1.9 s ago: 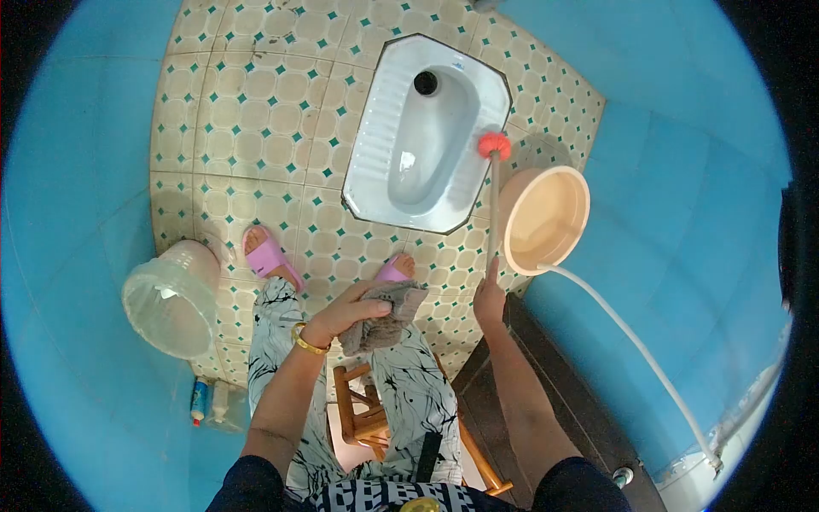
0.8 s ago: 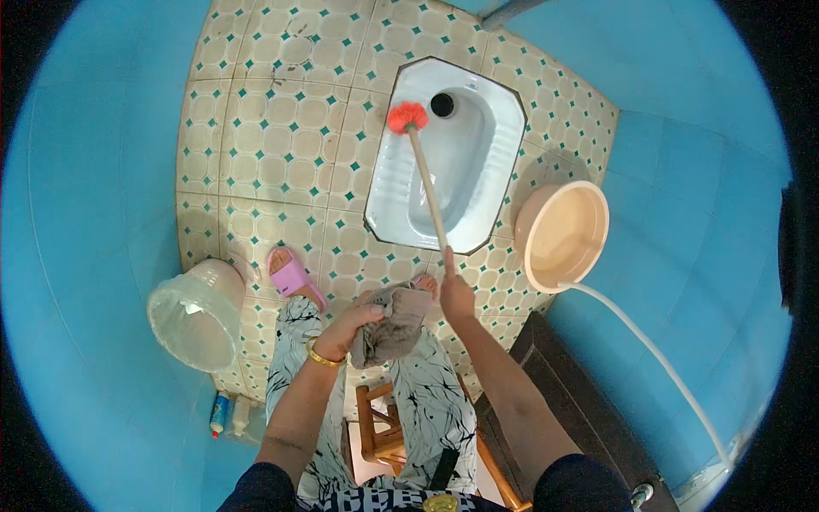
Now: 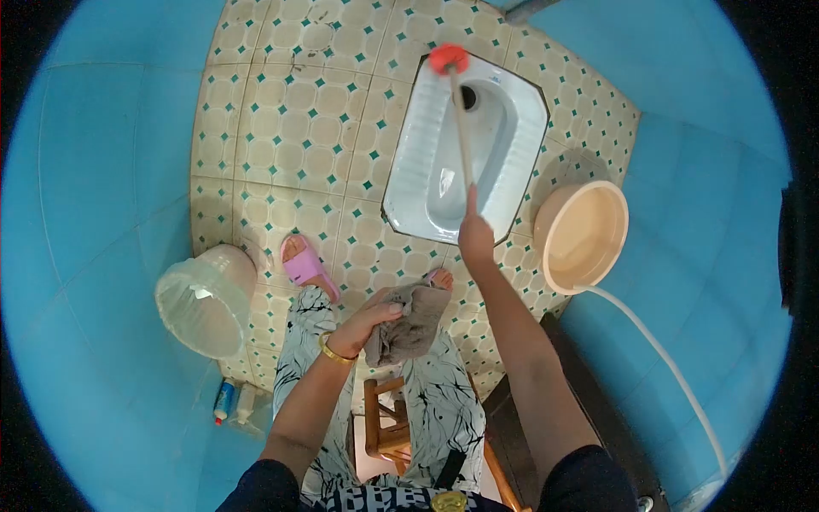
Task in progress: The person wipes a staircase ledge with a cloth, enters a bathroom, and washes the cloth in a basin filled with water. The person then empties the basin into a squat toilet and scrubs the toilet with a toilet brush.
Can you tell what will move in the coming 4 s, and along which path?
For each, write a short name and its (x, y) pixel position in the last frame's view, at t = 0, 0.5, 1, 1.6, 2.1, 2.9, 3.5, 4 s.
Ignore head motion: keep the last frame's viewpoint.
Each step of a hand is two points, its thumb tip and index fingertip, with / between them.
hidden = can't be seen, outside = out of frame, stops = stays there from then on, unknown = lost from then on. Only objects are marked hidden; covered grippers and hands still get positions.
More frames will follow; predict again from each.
toilet brush with red head: (462, 134) (444, 193) (426, 270) (485, 278) (478, 197) (478, 202) (478, 219) (485, 193)
gray-brown cloth: (407, 324) (408, 327) (410, 331) (423, 330) (425, 327) (403, 315) (406, 307) (419, 314)
left hand: (401, 306)/(420, 292) (403, 309)/(428, 294) (408, 313)/(428, 303) (424, 315)/(441, 307) (428, 311)/(440, 302) (398, 298)/(418, 288) (396, 286)/(420, 274) (404, 292)/(416, 280)
right hand: (469, 223)/(478, 188) (473, 285)/(474, 253) (480, 346)/(472, 317) (498, 354)/(506, 325) (474, 253)/(487, 229) (473, 232)/(468, 244) (486, 277)/(495, 277) (476, 250)/(484, 252)

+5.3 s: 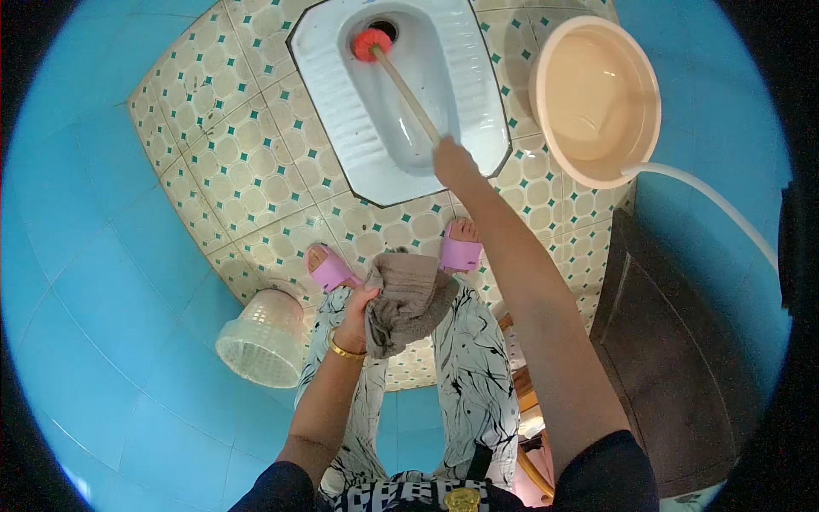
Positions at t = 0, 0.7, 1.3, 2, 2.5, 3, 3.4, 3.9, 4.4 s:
toilet brush with red head: (412, 102) (427, 129) (494, 248) (507, 160) (416, 57) (349, 68) (391, 162) (322, 123) (225, 62)
gray-brown cloth: (406, 302) (363, 331) (343, 357) (350, 348) (340, 352) (319, 357) (308, 360) (297, 364) (278, 362)
left hand: (372, 285)/(399, 268) (331, 311)/(369, 282) (335, 358)/(379, 327) (333, 338)/(376, 307) (321, 346)/(366, 313) (300, 351)/(346, 321) (289, 351)/(327, 324) (279, 360)/(318, 333) (258, 363)/(292, 323)
right hand: (440, 149)/(444, 149) (467, 186)/(476, 181) (533, 347)/(544, 345) (516, 253)/(532, 245) (437, 137)/(454, 132) (363, 141)/(380, 140) (447, 248)/(464, 240) (387, 196)/(397, 180) (268, 98)/(277, 87)

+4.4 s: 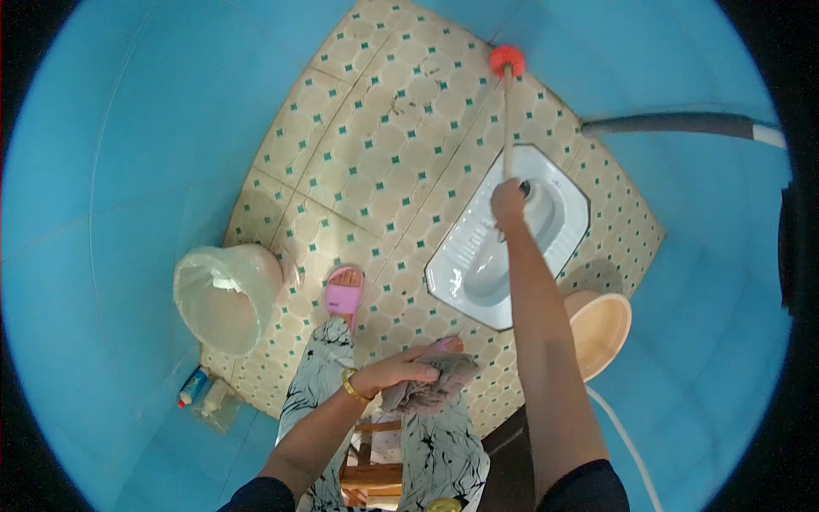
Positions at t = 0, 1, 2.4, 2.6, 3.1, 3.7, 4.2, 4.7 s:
toilet brush with red head: (508, 132) (350, 52) (625, 448) (714, 445) (671, 160) (654, 298) (649, 385) (526, 365)
gray-brown cloth: (431, 383) (292, 340) (609, 487) (671, 491) (645, 395) (638, 386) (599, 448) (460, 378)
left hand: (436, 378)/(459, 360) (271, 322)/(307, 302) (601, 482)/(603, 488) (679, 488)/(675, 483) (645, 378)/(637, 390) (656, 368)/(632, 377) (630, 437)/(583, 425) (483, 383)/(452, 341)
right hand: (498, 187)/(506, 187) (350, 117)/(359, 116) (729, 447)/(721, 429) unknown

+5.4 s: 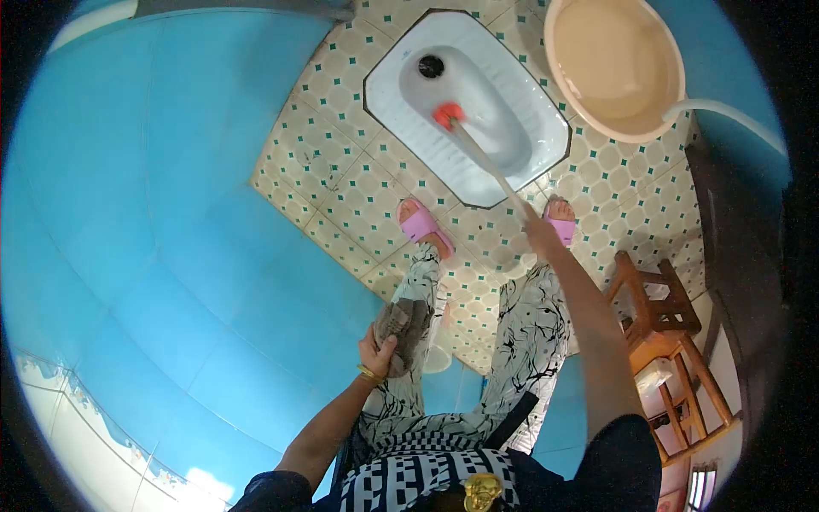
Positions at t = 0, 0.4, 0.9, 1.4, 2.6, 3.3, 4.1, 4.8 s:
toilet brush with red head: (490, 166) (478, 141) (475, 96) (454, 194) (449, 163) (491, 195) (561, 243) (574, 204)
right hand: (527, 225)/(527, 202) (509, 198)/(510, 176) (482, 184)/(496, 157) (503, 266)/(498, 232) (474, 224)/(479, 197) (517, 262)/(522, 232) (577, 306)/(587, 304) (582, 281)/(590, 280)

